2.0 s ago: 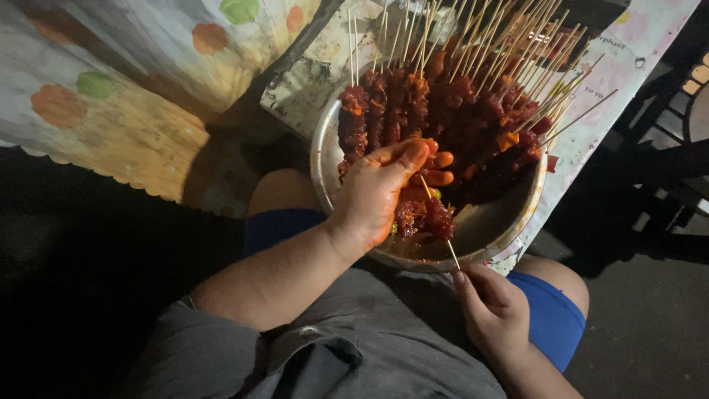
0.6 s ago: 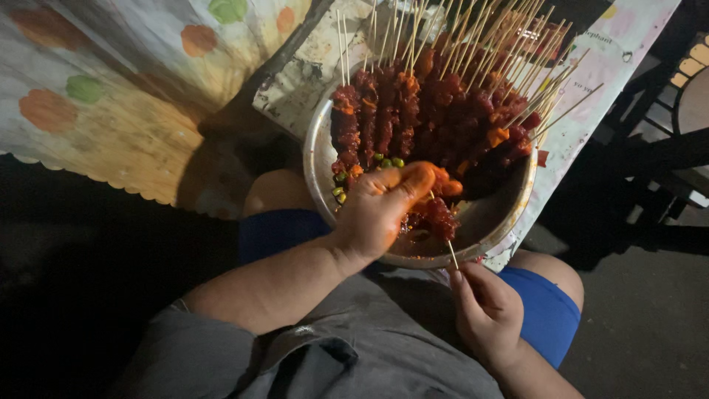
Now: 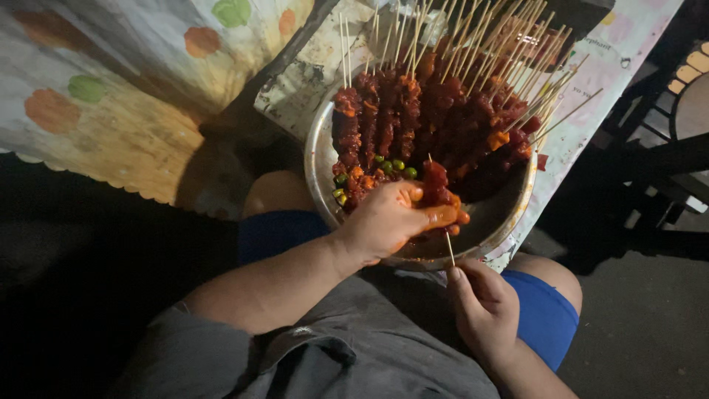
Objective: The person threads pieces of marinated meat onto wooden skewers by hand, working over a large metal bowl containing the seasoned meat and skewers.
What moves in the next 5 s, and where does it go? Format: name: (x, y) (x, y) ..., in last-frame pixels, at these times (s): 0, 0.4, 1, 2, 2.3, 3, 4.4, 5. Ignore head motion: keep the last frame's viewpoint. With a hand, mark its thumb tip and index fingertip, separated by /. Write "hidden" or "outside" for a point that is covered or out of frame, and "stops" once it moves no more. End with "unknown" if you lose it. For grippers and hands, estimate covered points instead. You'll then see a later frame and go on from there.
wooden skewer with marinated meat: (442, 211) (445, 206) (445, 221) (481, 210) (477, 212) (435, 222) (440, 229) (457, 215)
red marinated meat chunk: (435, 176) (438, 165) (443, 206) (480, 192) (475, 197) (430, 212) hidden hidden
small marinated meat piece: hidden hidden hidden hidden (416, 198) (387, 143) (413, 179) hidden
left hand: (451, 210)/(461, 209) (461, 234)/(471, 210) (440, 196)/(456, 207) (433, 241)/(434, 232) (425, 201)/(439, 191) (384, 140)/(397, 130) (418, 178)/(427, 173) (383, 159)/(385, 151)
right hand: (455, 275)/(452, 269) (455, 274)/(455, 269) (452, 275)/(453, 269) (484, 267)/(481, 257) (479, 271)/(476, 263) (452, 278)/(452, 266) (456, 282)/(454, 272) (469, 277)/(467, 267)

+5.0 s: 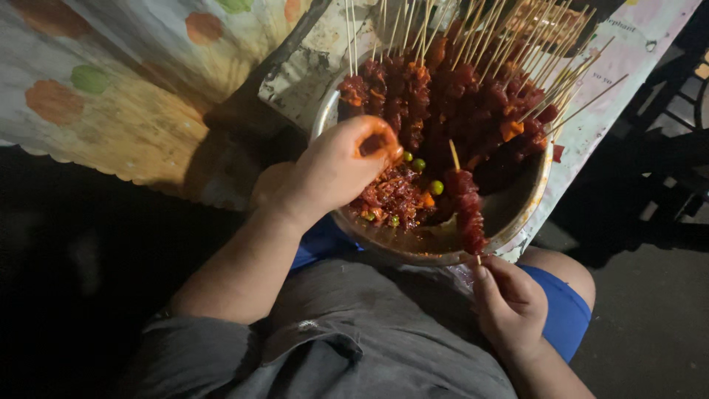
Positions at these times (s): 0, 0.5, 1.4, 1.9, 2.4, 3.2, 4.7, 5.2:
wooden skewer with marinated meat: (468, 208) (466, 207) (438, 215) (433, 216) (440, 213) (447, 222) (450, 223) (447, 212)
marinated meat strip: hidden hidden (392, 143) (397, 145) (413, 157) (428, 174) (429, 183) (434, 175)
left hand: (391, 151)/(392, 143) (359, 200)/(364, 198) (387, 135)/(405, 126) (398, 159)/(417, 143) (403, 144)/(426, 145) (417, 174)/(442, 177) (427, 181)/(441, 170) (448, 208)/(457, 202)
right hand: (478, 273)/(477, 262) (480, 274)/(478, 261) (462, 277)/(458, 265) (455, 275)/(454, 263) (462, 273)/(464, 263) (460, 279)/(461, 270) (464, 284)/(465, 273) (464, 276)/(463, 268)

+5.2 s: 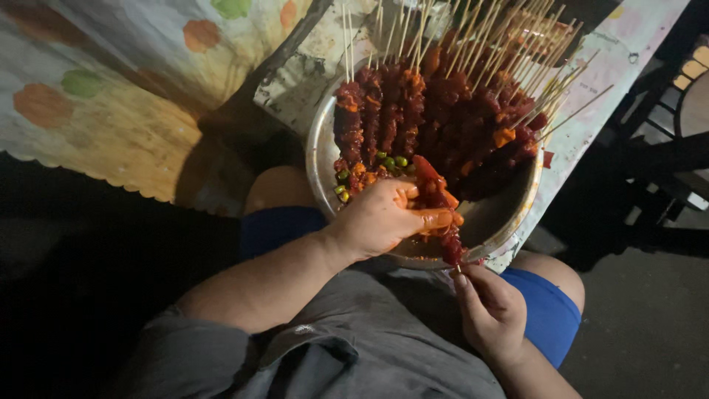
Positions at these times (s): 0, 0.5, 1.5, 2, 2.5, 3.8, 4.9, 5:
wooden skewer with marinated meat: (443, 216) (443, 212) (510, 175) hidden hidden hidden hidden hidden
left hand: (445, 212)/(453, 206) (455, 235)/(462, 218) (399, 205)/(400, 179) (396, 202)/(402, 178) (410, 209)/(410, 190) stops
right hand: (459, 279)/(459, 272) (457, 275)/(455, 272) (564, 161)/(560, 159) (578, 135)/(585, 111) (534, 263)/(549, 259) (539, 129)/(550, 134) unknown

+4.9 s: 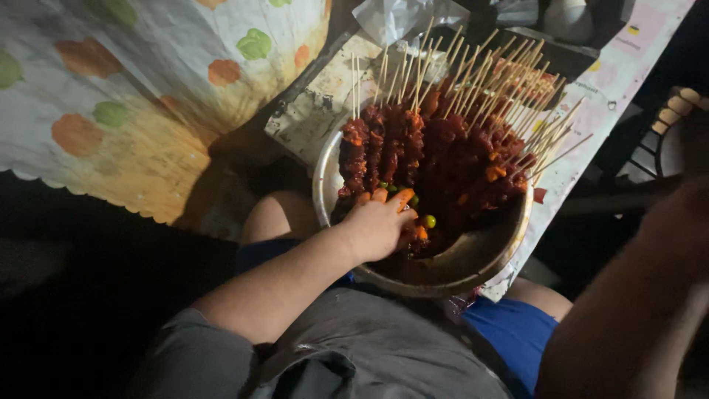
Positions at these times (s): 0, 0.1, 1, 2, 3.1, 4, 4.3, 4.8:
thin wooden skewer: hidden hidden (503, 234) (486, 256) (475, 250) (471, 246) (482, 248) (474, 245)
left hand: (411, 237)/(412, 216) (410, 242)/(410, 216) (374, 233)/(389, 219) (375, 228)/(380, 227) (393, 224)/(390, 214) (402, 232)/(398, 221) (404, 212)/(404, 206) (396, 187)/(402, 179)

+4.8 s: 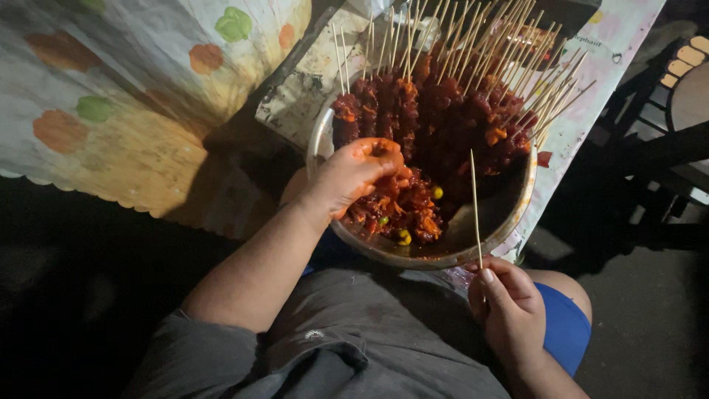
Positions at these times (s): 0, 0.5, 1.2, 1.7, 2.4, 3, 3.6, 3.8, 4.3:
thin wooden skewer: (476, 212) (476, 213) (474, 213) (476, 214) (474, 213) (473, 213) (475, 214) (472, 213) (434, 224)
marinated meat piece: hidden hidden hidden hidden hidden hidden (399, 173) (401, 153) (405, 157)
left hand: (391, 158)/(396, 150) (383, 187)/(408, 173) (404, 183)/(404, 184) (409, 187)/(419, 180) (410, 175)/(418, 174) (393, 182)/(405, 166) (397, 151)/(408, 172) (404, 162)/(416, 151) (405, 138)/(414, 139)
right hand: (488, 273)/(475, 267) (490, 275)/(478, 266) (488, 274)/(475, 268) (489, 274)/(475, 268) (487, 275)/(473, 269) (488, 275)/(476, 268) (487, 275)/(479, 266) (485, 276)/(476, 265) (458, 281)/(452, 273)

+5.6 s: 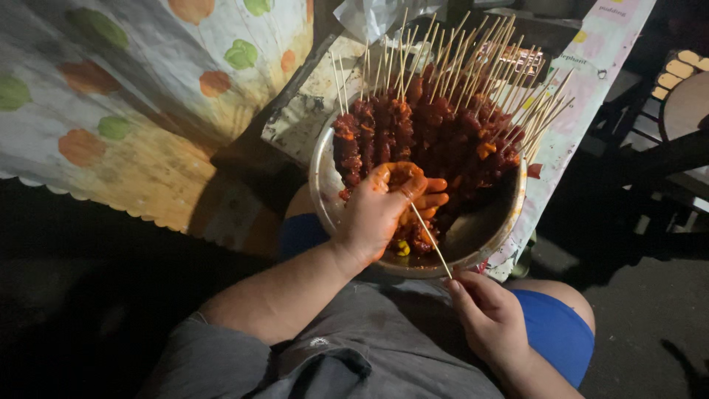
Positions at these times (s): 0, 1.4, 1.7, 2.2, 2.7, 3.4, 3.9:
thin wooden skewer: (428, 234) (436, 232) (432, 232) (434, 235) (440, 231) (435, 236) (441, 242)
marinated meat piece: (408, 186) (399, 166) (398, 166) (414, 182) (416, 185) (421, 199) (427, 202)
left hand: (416, 176)/(420, 172) (399, 160)/(409, 154) (406, 167)/(408, 156) (426, 186)/(427, 175) (407, 163)/(416, 160) (421, 188)/(428, 191) (433, 202)/(440, 209)

